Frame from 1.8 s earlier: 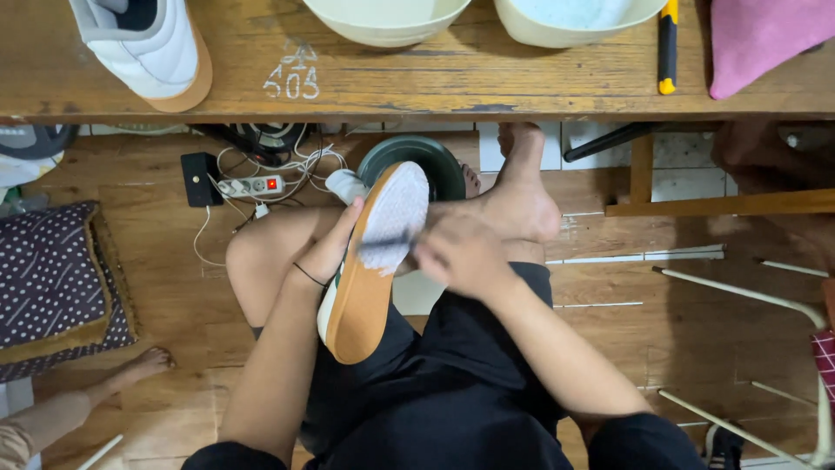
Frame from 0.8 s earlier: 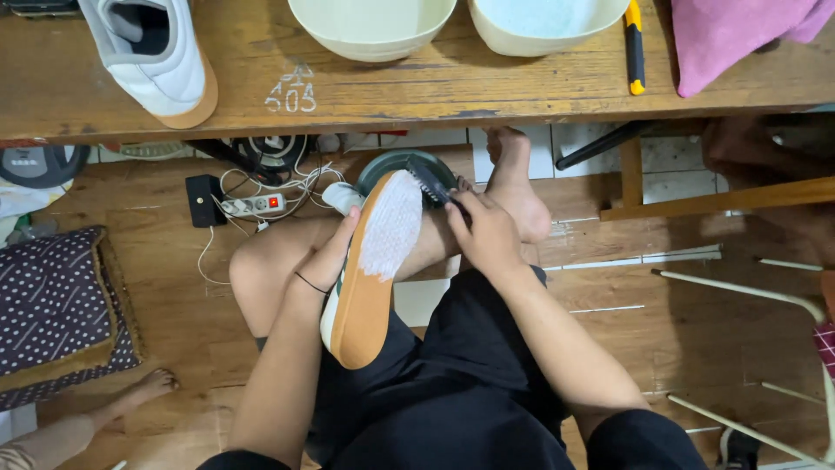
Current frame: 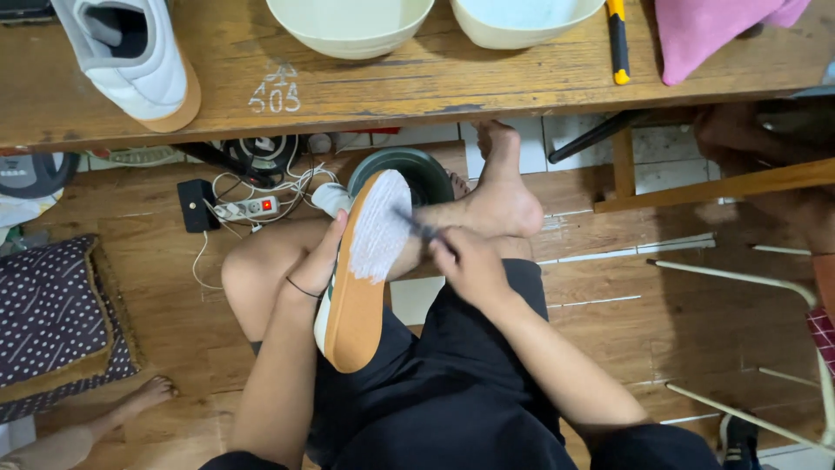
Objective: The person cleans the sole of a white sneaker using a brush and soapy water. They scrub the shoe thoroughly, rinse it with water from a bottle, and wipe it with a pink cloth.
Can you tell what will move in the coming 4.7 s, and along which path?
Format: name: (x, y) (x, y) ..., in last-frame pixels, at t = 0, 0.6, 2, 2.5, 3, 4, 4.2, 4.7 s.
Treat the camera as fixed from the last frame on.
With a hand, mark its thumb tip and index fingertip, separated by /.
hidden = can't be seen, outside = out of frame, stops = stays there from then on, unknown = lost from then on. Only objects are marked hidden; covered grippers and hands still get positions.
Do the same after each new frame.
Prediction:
black scrubbing brush: (425, 232) (427, 212) (419, 228) (391, 254) (407, 226) (394, 258) (400, 241) (424, 198)
left hand: (342, 210)/(360, 221) (361, 220)/(369, 228) (351, 222)/(366, 230) (350, 220)/(366, 228) (352, 215)/(365, 226) stops
right hand: (434, 245)/(436, 243) (430, 227)/(433, 221) (420, 236)/(426, 224) (408, 259)/(405, 242) (417, 244)/(422, 232) (416, 253)/(412, 236) (422, 250)/(413, 234) (439, 214)/(437, 201)

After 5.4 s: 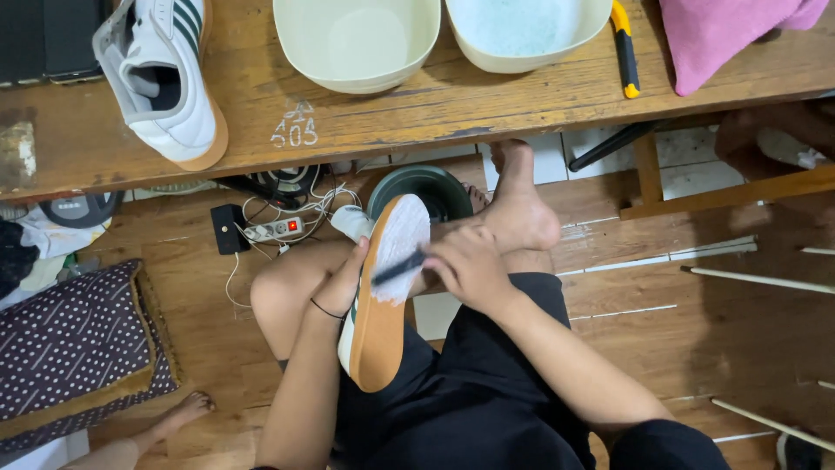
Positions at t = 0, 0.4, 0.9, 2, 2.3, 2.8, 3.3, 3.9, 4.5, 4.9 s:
black scrubbing brush: (408, 265) (418, 247) (400, 282) (435, 212) (434, 226) (423, 259) (402, 301) (420, 236) (412, 256) (392, 294)
right hand: (425, 260)/(427, 253) (431, 244)/(445, 239) (414, 276)/(434, 270) (439, 236)/(457, 237) (442, 241)/(453, 238) (434, 267)/(449, 272) (417, 301)/(435, 301) (424, 249)/(443, 249) (425, 259)/(444, 254) (400, 292)/(425, 282)

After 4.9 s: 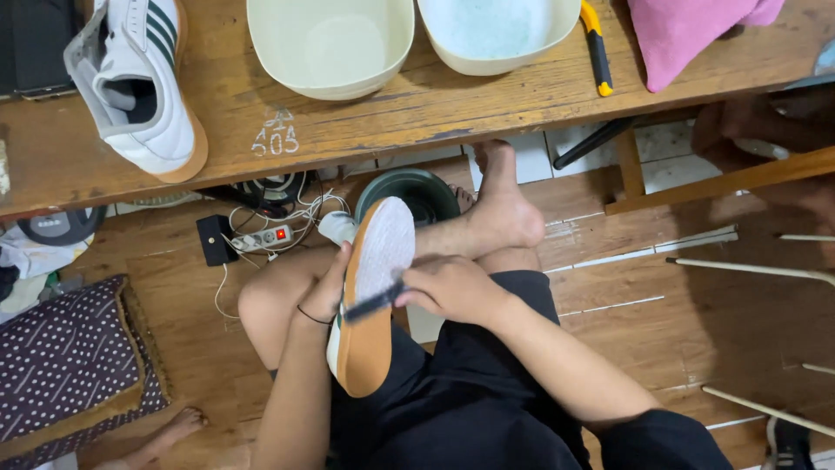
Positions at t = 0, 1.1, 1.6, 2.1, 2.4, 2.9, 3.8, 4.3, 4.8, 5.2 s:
black scrubbing brush: (382, 300) (416, 228) (381, 304) (425, 246) (421, 250) (422, 254) (417, 242) (381, 304) (390, 278) (413, 219)
left hand: (354, 231)/(387, 247) (355, 237)/(360, 247) (347, 239)/(369, 255) (348, 243)/(368, 260) (345, 245)/(365, 259) (343, 245)/(364, 257) (349, 241)/(370, 254) (359, 231)/(391, 245) (358, 235)/(367, 245) (353, 229)/(370, 241)
right hand: (390, 298)/(415, 287) (428, 241)/(445, 236) (389, 302)/(416, 291) (435, 257)/(452, 249) (432, 261)/(451, 260) (429, 264)/(447, 267) (420, 253)/(441, 256) (390, 306)/(417, 297) (402, 277)/(416, 263) (418, 231)/(438, 232)

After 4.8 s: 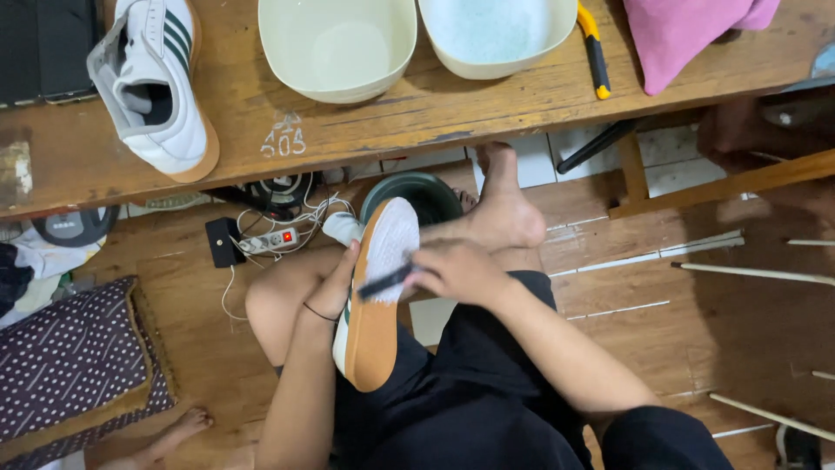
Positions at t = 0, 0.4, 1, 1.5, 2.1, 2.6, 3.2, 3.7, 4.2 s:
black scrubbing brush: (394, 278) (416, 220) (411, 233) (402, 251) (405, 245) (406, 237) (401, 264) (417, 258) (420, 245)
left hand: (362, 236)/(371, 247) (358, 230)/(374, 243) (358, 235)/(372, 250) (355, 240)/(370, 254) (353, 242)/(364, 259) (360, 239)/(366, 257) (357, 244)/(368, 261) (350, 246)/(367, 260) (348, 245)/(366, 259)
right hand: (406, 277)/(420, 263) (422, 232)/(441, 233) (420, 240)/(434, 241) (407, 256)/(424, 249) (412, 251)/(428, 247) (414, 247)/(429, 248) (410, 272)/(424, 274) (426, 272)/(444, 276) (428, 261)/(444, 261)

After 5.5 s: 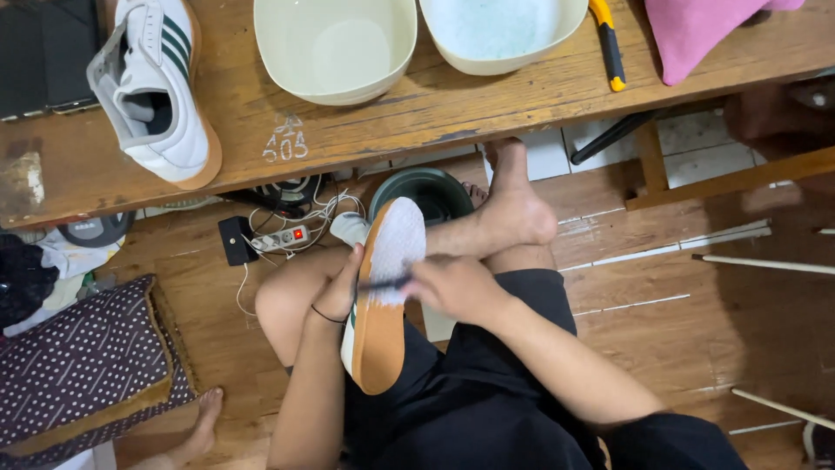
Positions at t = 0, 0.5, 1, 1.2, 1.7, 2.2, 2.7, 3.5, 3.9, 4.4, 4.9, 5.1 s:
white sneaker with soapy gum sole: (384, 295) (384, 300) (383, 297) (384, 296) (379, 301) (377, 298) (412, 352) (435, 342) (424, 331) (434, 326) stops
black scrubbing brush: (394, 283) (428, 216) (392, 302) (414, 239) (415, 262) (397, 311) (475, 288) (481, 308) (458, 256) (455, 306) (468, 248) (457, 280)
left hand: (360, 241)/(379, 254) (370, 240)/(374, 254) (358, 242)/(380, 257) (356, 244)/(371, 255) (361, 242)/(366, 254) (349, 253)/(354, 257) (369, 297)/(393, 311) (396, 289)/(429, 292) (379, 277)/(409, 276) (406, 274)/(417, 274) (414, 289)/(423, 283) (399, 281)/(423, 284)
right hand: (400, 291)/(420, 279) (434, 233)/(453, 231) (399, 304)/(422, 286) (424, 254)/(438, 250) (422, 274)/(442, 273) (406, 319)/(428, 312) (486, 308)/(507, 304) (489, 320)/(502, 309) (468, 269)/(486, 268) (455, 310)/(472, 297) (470, 276)/(490, 270) (467, 286)/(484, 276)

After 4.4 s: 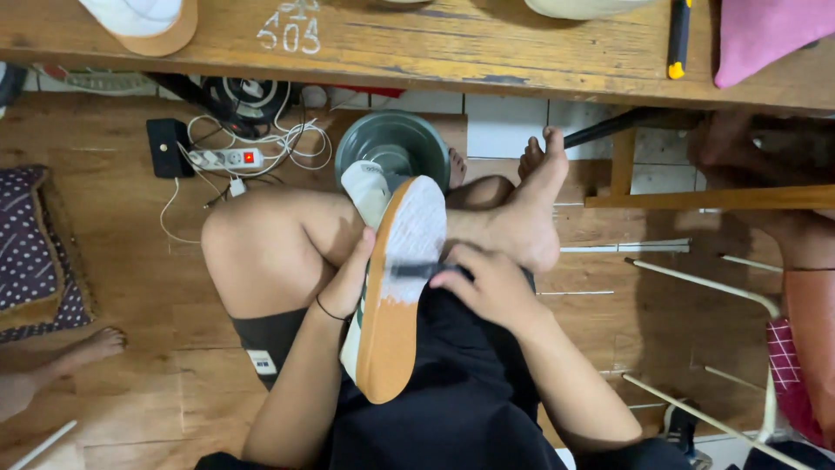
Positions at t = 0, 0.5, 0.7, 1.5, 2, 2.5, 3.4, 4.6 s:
black scrubbing brush: (428, 272) (454, 214) (436, 245) (416, 291) (467, 197) (437, 248) (474, 210) (432, 224)
left hand: (378, 227)/(384, 230) (381, 245)/(386, 241) (364, 234)/(385, 242) (396, 224)/(409, 223) (385, 227)/(405, 233) (385, 229)/(397, 234) (359, 231)/(390, 246) (345, 238)/(383, 238)
right hand: (428, 277)/(447, 266) (452, 243)/(471, 241) (447, 254)/(465, 246) (422, 296)/(451, 277) (465, 204)/(490, 205) (436, 255)/(455, 242) (481, 246)/(478, 215) (450, 278)/(441, 245)

